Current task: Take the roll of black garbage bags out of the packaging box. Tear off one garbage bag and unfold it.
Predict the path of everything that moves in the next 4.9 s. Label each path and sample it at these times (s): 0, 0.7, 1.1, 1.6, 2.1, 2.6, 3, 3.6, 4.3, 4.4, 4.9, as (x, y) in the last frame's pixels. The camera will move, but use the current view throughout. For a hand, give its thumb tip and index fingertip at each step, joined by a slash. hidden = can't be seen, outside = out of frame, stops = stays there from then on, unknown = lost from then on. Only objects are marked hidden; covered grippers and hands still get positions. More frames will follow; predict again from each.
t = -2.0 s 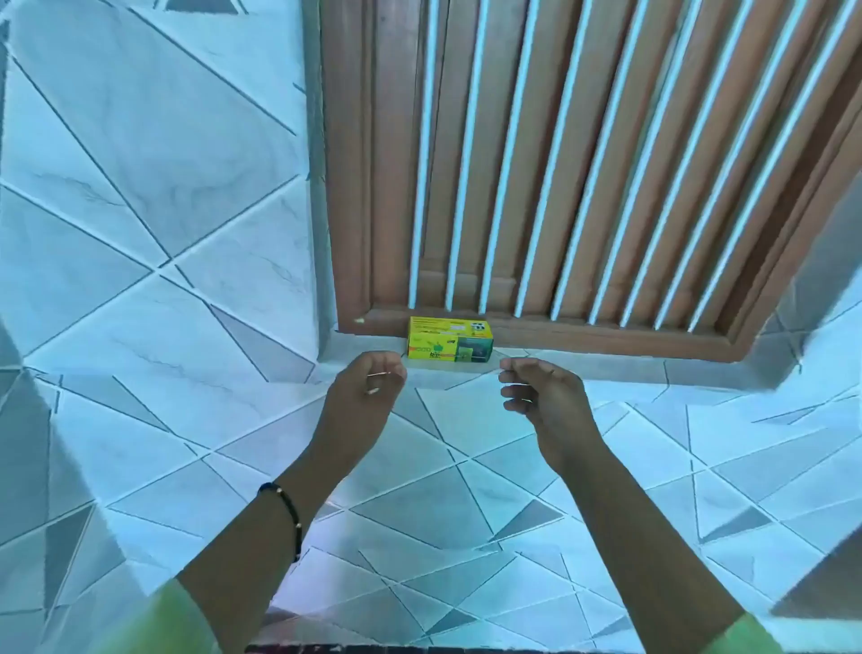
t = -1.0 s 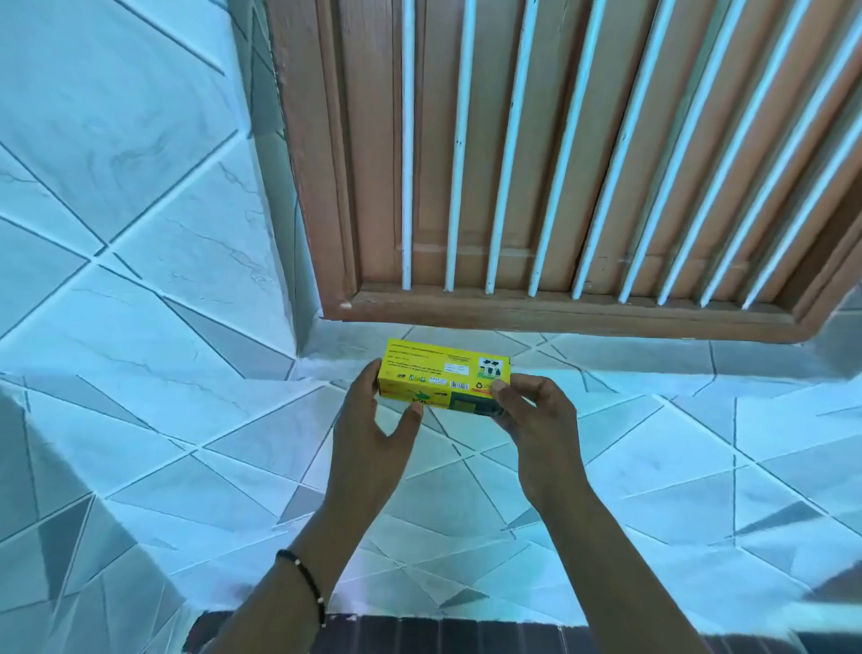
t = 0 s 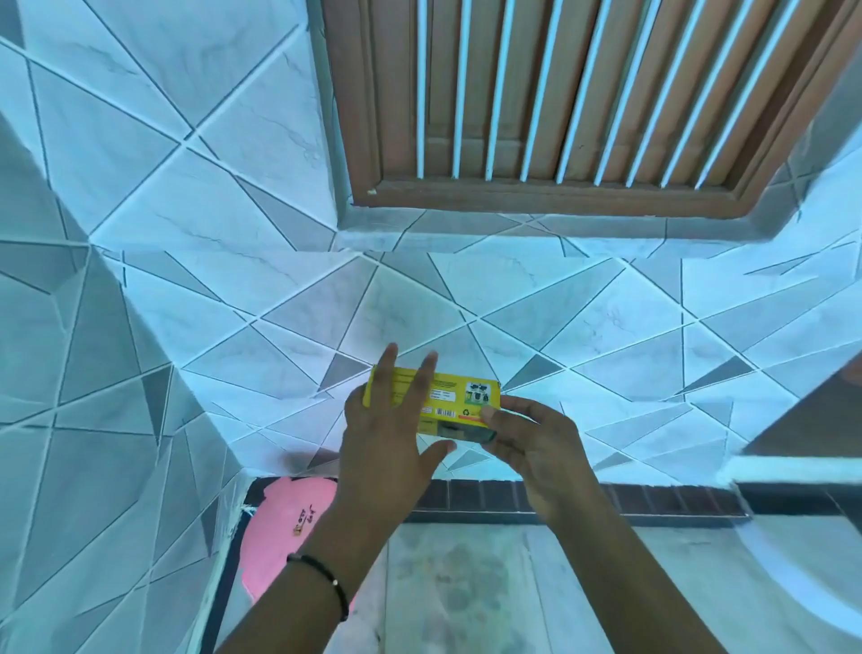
yellow and green cardboard box: (432, 402) (446, 412) (447, 411) (457, 410) (462, 366) (410, 315) (419, 229) (442, 207) stops
roll of black garbage bags: hidden hidden hidden (520, 426) (507, 410) (498, 344) (535, 307) (516, 267) (482, 299) (474, 305) (426, 398)
left hand: (454, 435)/(432, 349) (455, 436)/(439, 379) (453, 433)/(436, 374) (454, 433)/(454, 369) (429, 403)/(464, 344) (409, 337)/(406, 281) (417, 247)/(406, 203) (428, 216)/(430, 183) (489, 302)/(478, 296) (478, 302)/(468, 299) (412, 364)/(412, 372)
right hand: (482, 409)/(489, 402) (554, 421)/(552, 374) (528, 434)/(510, 432) (496, 445)/(505, 397) (489, 429)/(490, 401) (532, 363)/(538, 346) (570, 310)/(571, 304) (551, 256)/(540, 266) (498, 309)/(495, 304) (479, 324)/(474, 319) (431, 385)/(425, 382)

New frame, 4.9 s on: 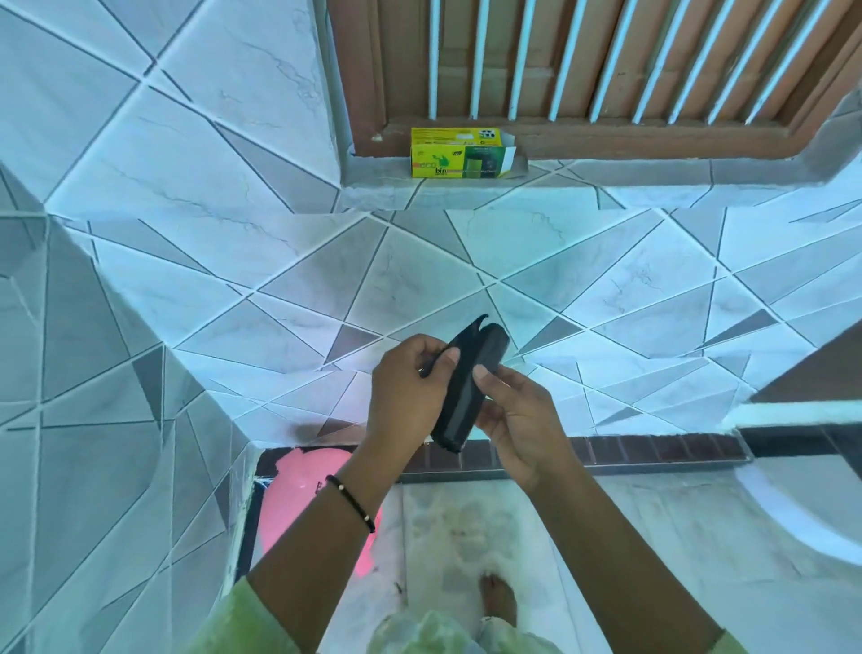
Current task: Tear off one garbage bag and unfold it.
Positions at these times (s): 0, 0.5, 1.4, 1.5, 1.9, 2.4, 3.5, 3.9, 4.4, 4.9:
roll of black garbage bags: (470, 386) (519, 417) (633, 417) (648, 411) (607, 421) (683, 411) (656, 416) (665, 420) (682, 409) (672, 413)
single black garbage bag: hidden (453, 423) (510, 413) (506, 412) (544, 470) (529, 430) (558, 478) (590, 474) (541, 430) (542, 469)
left hand: (453, 348)/(453, 357) (454, 374)/(453, 406) (463, 383)/(455, 370) (441, 383)/(427, 374) (574, 369)/(574, 386) (491, 359)/(474, 392) (606, 365)/(585, 373) (581, 369)/(569, 386) (568, 373)/(542, 372) (572, 387)/(557, 401)
right hand: (475, 371)/(466, 366) (483, 392)/(467, 392) (606, 391)/(580, 389) (626, 387)/(593, 382) (569, 408)/(539, 397) (655, 399)/(595, 389) (628, 391)/(575, 383) (657, 389)/(583, 386) (645, 387)/(609, 374) (609, 408)/(603, 373)

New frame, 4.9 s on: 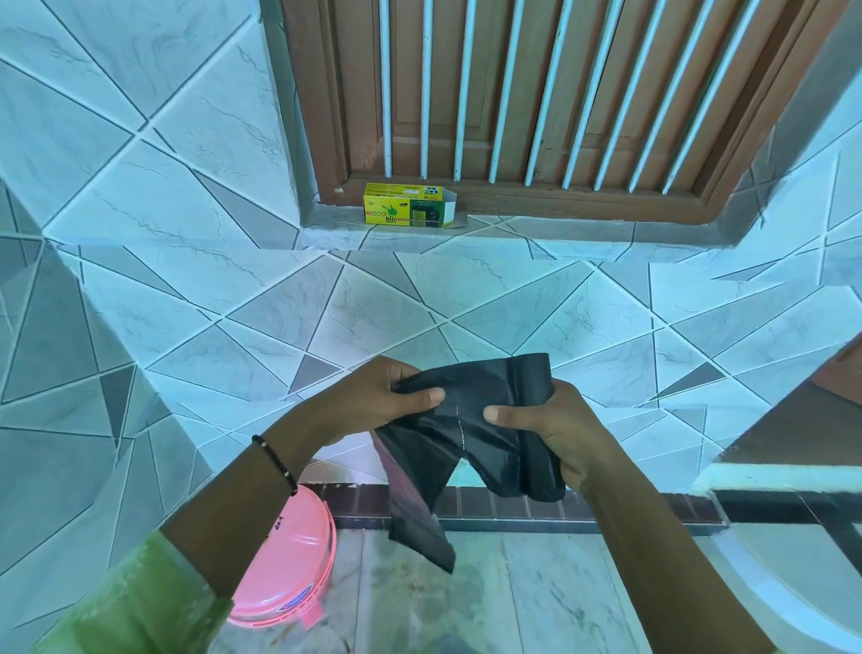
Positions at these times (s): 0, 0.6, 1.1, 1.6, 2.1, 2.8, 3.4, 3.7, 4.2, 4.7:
roll of black garbage bags: (539, 426) (525, 417) (538, 413) (529, 424) (515, 427) (506, 431) (523, 426) (524, 423) (528, 419) (543, 413)
single black garbage bag: (419, 472) (415, 487) (410, 491) (428, 534) (419, 528) (408, 526) (422, 501) (410, 514) (409, 499) (385, 513)
left hand: (448, 396)/(440, 411) (438, 419)/(465, 424) (448, 427)/(440, 427) (437, 409)/(435, 431) (458, 448)/(449, 428) (462, 452)/(448, 457) (462, 429)/(445, 451) (454, 445)/(447, 469) (465, 428)/(452, 438) (446, 432)/(429, 445)
right hand: (482, 418)/(487, 389) (472, 417)/(485, 386) (480, 409)/(491, 383) (478, 438)/(485, 395) (471, 455)/(473, 406) (464, 456)/(463, 422) (478, 441)/(473, 414) (485, 443)/(480, 409) (479, 431)/(485, 405) (496, 429)/(500, 400)

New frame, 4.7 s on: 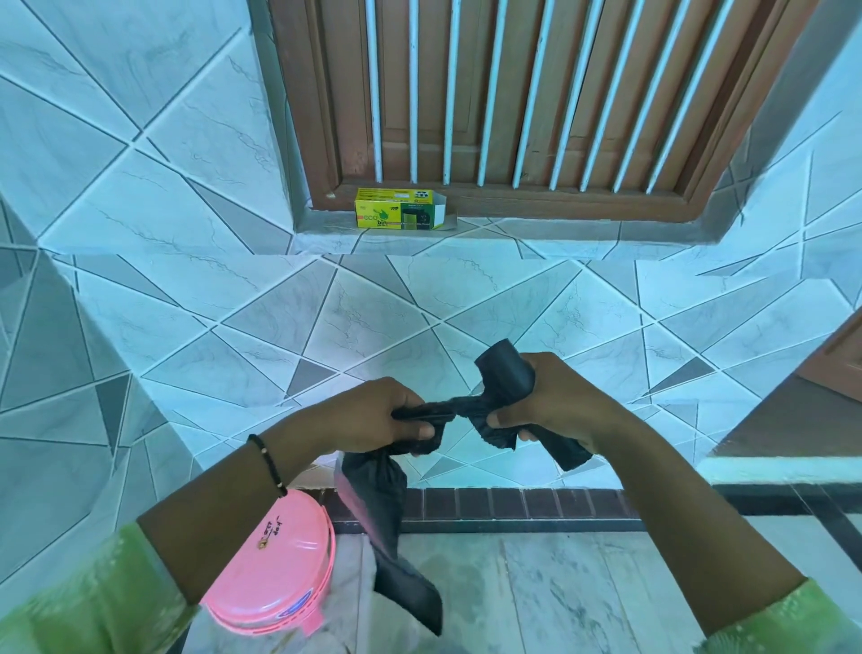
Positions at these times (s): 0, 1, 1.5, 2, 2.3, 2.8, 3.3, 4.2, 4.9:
roll of black garbage bags: (532, 405) (524, 407) (558, 378) (482, 358) (460, 369) (445, 360) (455, 371) (437, 352) (427, 294)
single black garbage bag: (381, 506) (393, 480) (373, 483) (416, 487) (400, 467) (372, 474) (358, 454) (348, 435) (350, 383)
left hand: (439, 426)/(423, 439) (442, 393)/(407, 421) (403, 372)/(395, 394) (447, 356)/(462, 372) (416, 340)/(425, 350) (424, 356)/(436, 361) (409, 358)/(416, 354) (397, 360)/(397, 327) (380, 272)/(391, 295)
right hand: (487, 422)/(491, 393) (465, 398)/(476, 380) (511, 358)/(516, 347) (476, 302)/(454, 313) (462, 341)/(471, 334) (466, 342)/(467, 337) (488, 366)/(480, 363) (464, 362)/(464, 332) (454, 301)/(448, 282)

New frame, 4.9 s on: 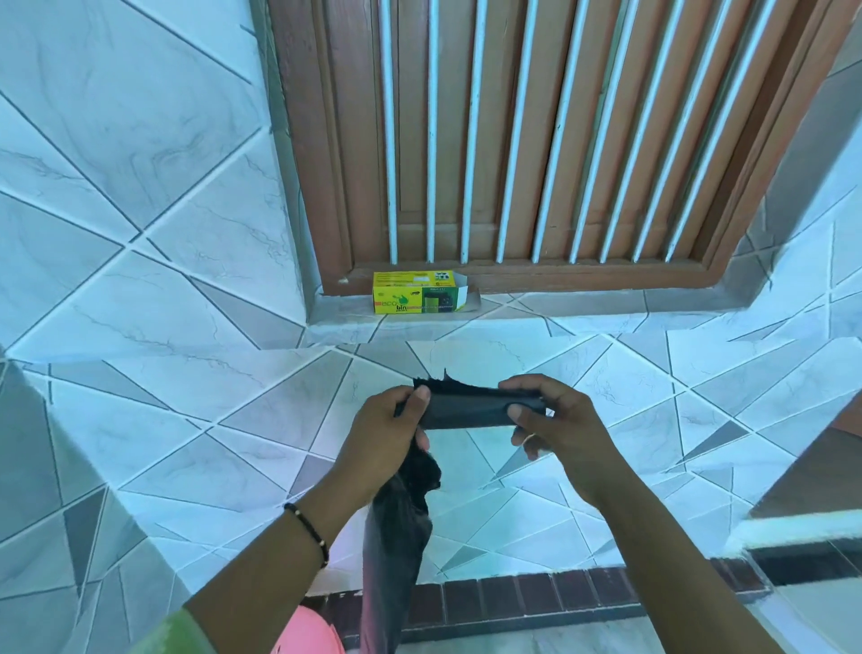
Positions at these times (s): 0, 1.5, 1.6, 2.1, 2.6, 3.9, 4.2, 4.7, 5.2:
yellow and green cardboard box: (418, 293) (432, 326) (429, 346) (373, 437) (379, 469) (455, 457) (450, 454) (484, 487) (491, 486)
roll of black garbage bags: (478, 406) (545, 270) (531, 283) (466, 436) (475, 435) hidden hidden hidden hidden
single black garbage bag: (397, 526) (416, 411) (414, 429) (361, 585) (341, 621) (415, 598) (422, 604) (452, 604) (455, 639)
left hand: (423, 383)/(434, 406) (434, 350)/(427, 303) (433, 372)/(424, 323) (395, 459)/(382, 407) (397, 492)/(379, 434) (467, 486)/(441, 422) (468, 485)/(440, 422) (509, 519)/(484, 437) (523, 513)/(493, 430)
right hand: (511, 413)/(503, 391) (593, 263)/(585, 260) (578, 275)/(567, 272) (517, 434)/(491, 435) (519, 438)/(492, 438) (522, 454)/(531, 417) (505, 453)/(526, 419) (565, 458)/(537, 438) (519, 461)/(504, 449)

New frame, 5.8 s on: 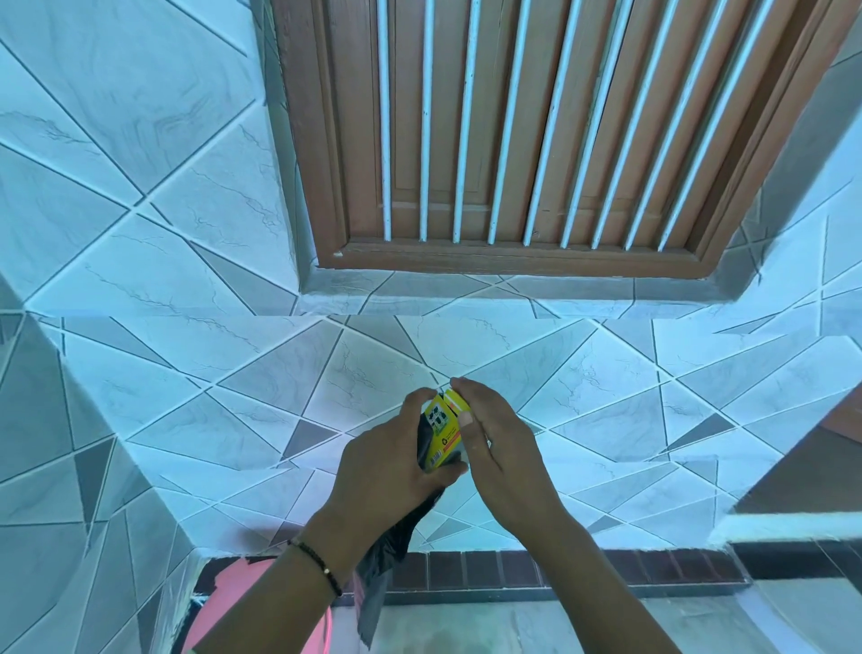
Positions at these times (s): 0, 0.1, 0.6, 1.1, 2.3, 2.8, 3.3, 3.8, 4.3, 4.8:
yellow and green cardboard box: (442, 430) (439, 429) (441, 425) (432, 418) (444, 355) (428, 280) (433, 265) stops
single black garbage bag: (388, 550) (386, 551) (381, 540) (372, 534) (406, 463) (397, 372) (414, 342) (414, 352) (370, 453) outside
left hand: (469, 453)/(438, 385) (466, 453)/(439, 403) (465, 446)/(442, 387) (454, 437)/(443, 382) (438, 383)/(397, 351) (410, 290)/(384, 271) (418, 261)/(394, 250) (398, 283)/(382, 288) (355, 423)/(295, 393) (235, 621)/(210, 519)
right hand: (464, 410)/(448, 380) (462, 411)/(446, 378) (469, 404)/(451, 378) (435, 410)/(437, 366) (485, 346)/(486, 339) (457, 295)/(469, 278) (463, 278)/(475, 281) (439, 362)/(435, 347) (376, 420)/(368, 412) (300, 597)/(311, 575)

